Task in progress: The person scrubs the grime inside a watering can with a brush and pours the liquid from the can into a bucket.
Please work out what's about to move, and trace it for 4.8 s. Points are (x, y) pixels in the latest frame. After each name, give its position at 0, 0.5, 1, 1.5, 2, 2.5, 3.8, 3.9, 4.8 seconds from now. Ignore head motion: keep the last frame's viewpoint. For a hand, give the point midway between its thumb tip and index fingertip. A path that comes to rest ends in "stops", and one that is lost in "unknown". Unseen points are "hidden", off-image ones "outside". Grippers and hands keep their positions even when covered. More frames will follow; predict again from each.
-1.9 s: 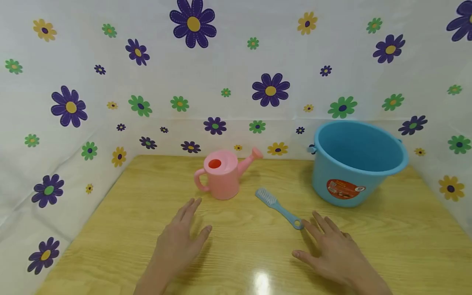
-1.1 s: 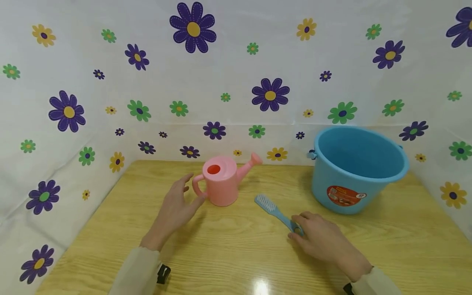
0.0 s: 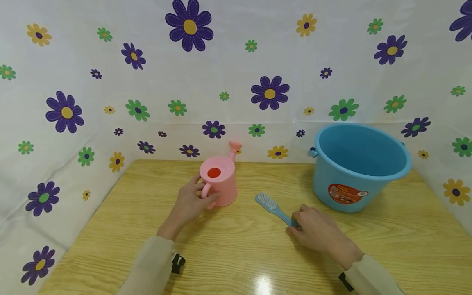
light blue scrub brush: (280, 212) (279, 212) (279, 213) (279, 211) (279, 213) (280, 213) (283, 211) (284, 211) (280, 203)
left hand: (211, 190) (206, 184) (205, 182) (203, 185) (206, 187) (205, 187) (208, 190) (211, 194) (210, 205)
right hand: (280, 224) (281, 224) (282, 225) (283, 222) (283, 221) (281, 219) (279, 219) (279, 220) (283, 211)

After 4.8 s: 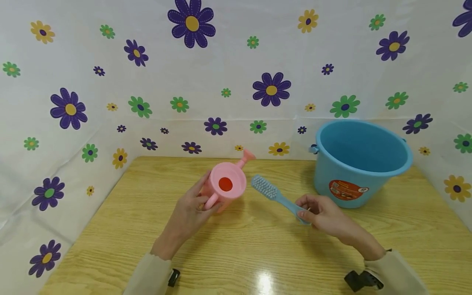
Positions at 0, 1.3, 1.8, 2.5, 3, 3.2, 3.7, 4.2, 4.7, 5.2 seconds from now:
pink watering can: (225, 187) (232, 192) (233, 193) (236, 195) stops
light blue scrub brush: (281, 199) (274, 199) (271, 199) (266, 202) (265, 207) (262, 207) (261, 205) (254, 208) stops
left hand: (212, 201) (217, 209) (217, 210) (221, 211) (219, 211) (218, 211) (223, 210) (229, 208) stops
right hand: (284, 207) (282, 202) (279, 200) (268, 202) (259, 209) (262, 212) (257, 208) (248, 209) (247, 211) (248, 214)

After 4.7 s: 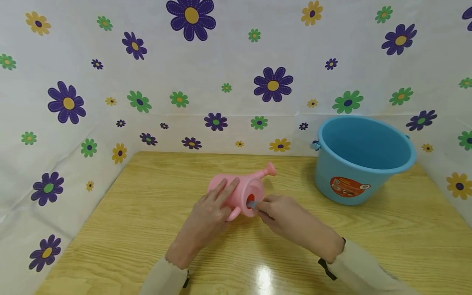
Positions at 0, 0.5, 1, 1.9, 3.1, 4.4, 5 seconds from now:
right hand: (248, 208) (248, 211) (257, 216) (251, 212) (251, 206) (256, 199) (259, 200)

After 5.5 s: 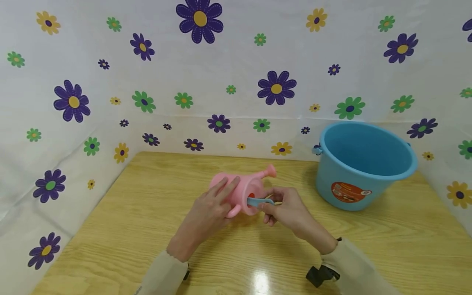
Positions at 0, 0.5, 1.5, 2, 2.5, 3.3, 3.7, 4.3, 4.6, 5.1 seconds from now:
right hand: (250, 200) (246, 200) (260, 199) (261, 200) (256, 200) (246, 199) (246, 199) (250, 198) (254, 198) (259, 198)

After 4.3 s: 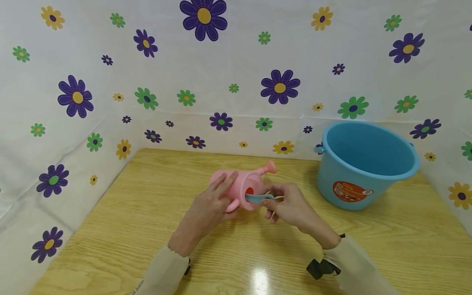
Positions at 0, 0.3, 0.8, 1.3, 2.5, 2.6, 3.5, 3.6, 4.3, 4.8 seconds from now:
right hand: (251, 197) (255, 197) (261, 197) (254, 198) (250, 197) (251, 197) (261, 197) (260, 197) (254, 195) (247, 195)

